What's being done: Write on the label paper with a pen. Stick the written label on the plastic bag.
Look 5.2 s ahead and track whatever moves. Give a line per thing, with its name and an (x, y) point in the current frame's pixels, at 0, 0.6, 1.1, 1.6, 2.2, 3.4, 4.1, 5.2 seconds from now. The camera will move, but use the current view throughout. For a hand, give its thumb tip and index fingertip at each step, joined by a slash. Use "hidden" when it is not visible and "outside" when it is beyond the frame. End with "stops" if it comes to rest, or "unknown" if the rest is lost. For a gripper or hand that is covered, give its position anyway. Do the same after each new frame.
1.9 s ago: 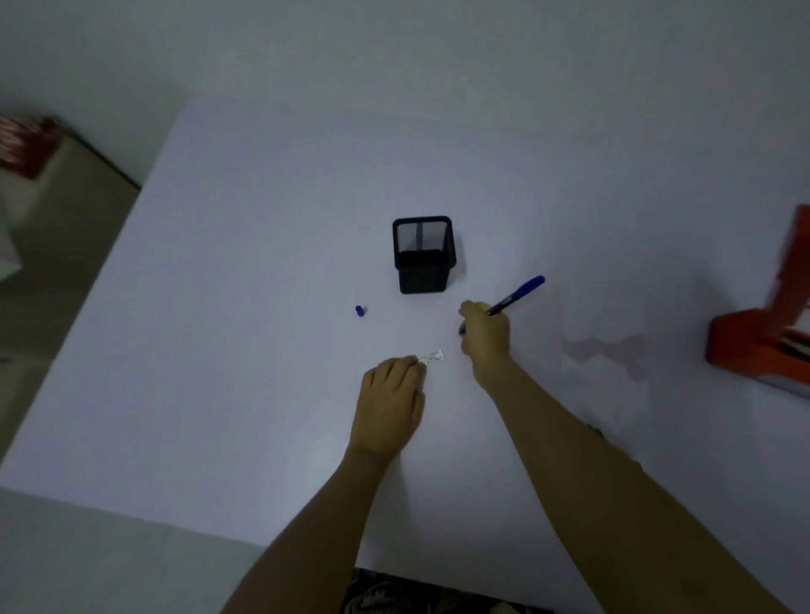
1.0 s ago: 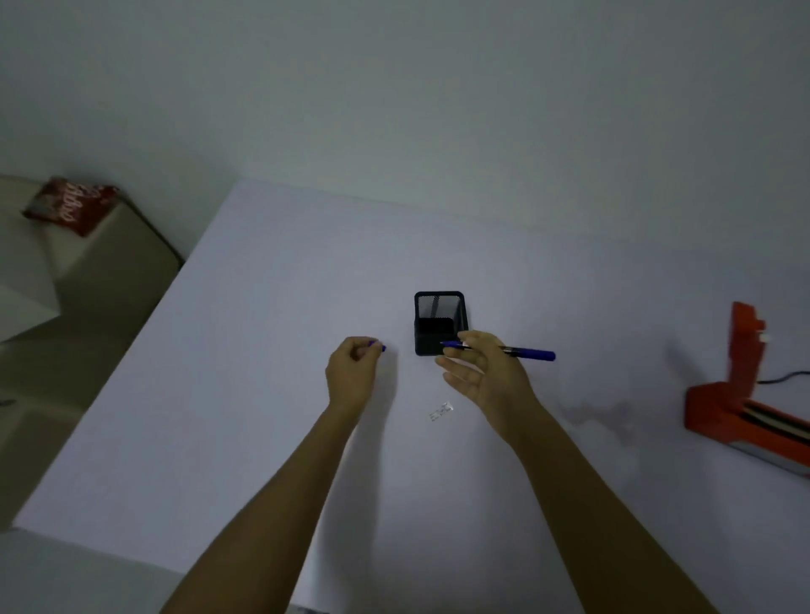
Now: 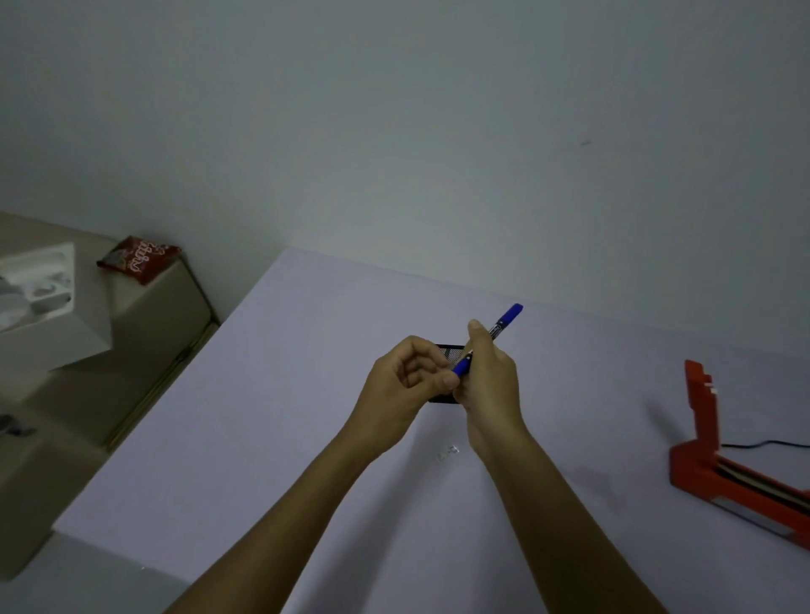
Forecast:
blue marker pen: (490, 337) (489, 355) (462, 368) stops
small written label: (449, 451) (449, 451) (449, 451) (449, 451) (452, 447) (434, 427) (430, 430) (537, 462)
left hand: (452, 377)/(449, 365) (418, 385)/(413, 384) (406, 438)/(403, 441) (430, 455)/(423, 448) (452, 445)/(448, 453) (433, 424)/(431, 422) (422, 427)/(423, 426) (492, 437)/(492, 445)
right hand: (475, 323)/(459, 359) (475, 350)/(469, 361) (475, 367)/(492, 359) (469, 472)/(462, 440) (463, 481)/(460, 443) (442, 425)/(435, 428) (440, 427)/(431, 431) (496, 441)/(490, 434)

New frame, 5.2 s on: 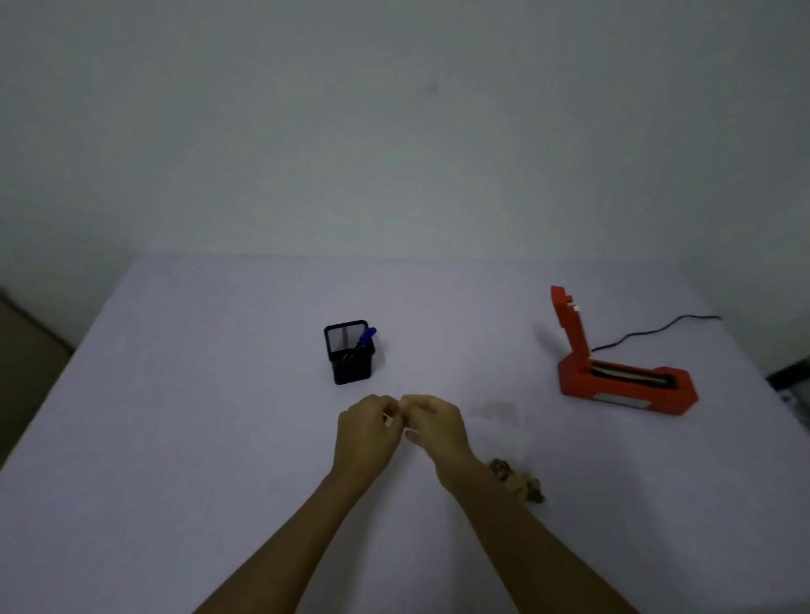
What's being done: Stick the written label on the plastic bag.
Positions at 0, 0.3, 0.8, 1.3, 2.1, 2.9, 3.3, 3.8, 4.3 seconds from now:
small written label: (446, 416) (473, 416) (500, 411) (495, 411) (495, 415) (498, 415) (498, 416) (496, 415) (490, 408)
left hand: (400, 405)/(403, 412) (462, 403)/(458, 400) (488, 403)/(485, 407) (487, 404)/(481, 404) (489, 412)/(480, 404) (489, 416)/(479, 408) (490, 412)/(479, 407) (486, 413)/(478, 407) (479, 433)/(463, 429)
right hand: (404, 407)/(397, 403) (487, 418)/(482, 413) (509, 411)/(506, 406) (504, 410)/(502, 407) (505, 413)/(510, 410) (507, 410)/(519, 412) (508, 416)/(520, 413) (506, 410)/(521, 411) (543, 432)/(541, 422)

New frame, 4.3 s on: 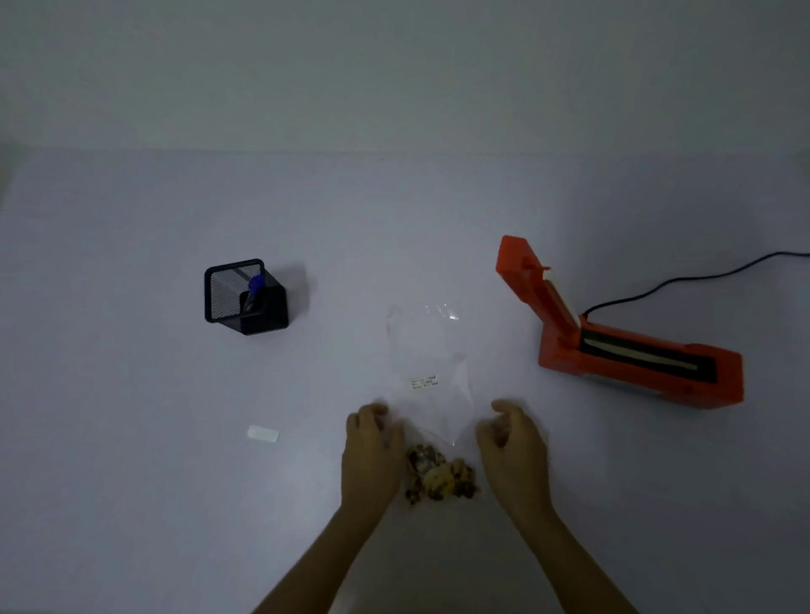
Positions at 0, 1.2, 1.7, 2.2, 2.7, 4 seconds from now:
small written label: (424, 381) (378, 254) stops
clear plastic bag of snacks: (432, 408) (382, 285) stops
orange heat sealer: (635, 361) (635, 361) (635, 361) (646, 364) (632, 352) (599, 244)
left hand: (398, 417)/(385, 405) (418, 333)/(406, 325) (552, 376)/(508, 313) (659, 393)/(648, 311) (611, 399)/(621, 333) (582, 285)/(574, 220)
right hand: (484, 423)/(489, 405) (465, 407)/(465, 379) (732, 433)/(750, 381) (753, 424)/(745, 363) (753, 420)/(757, 357) (694, 289)/(710, 230)

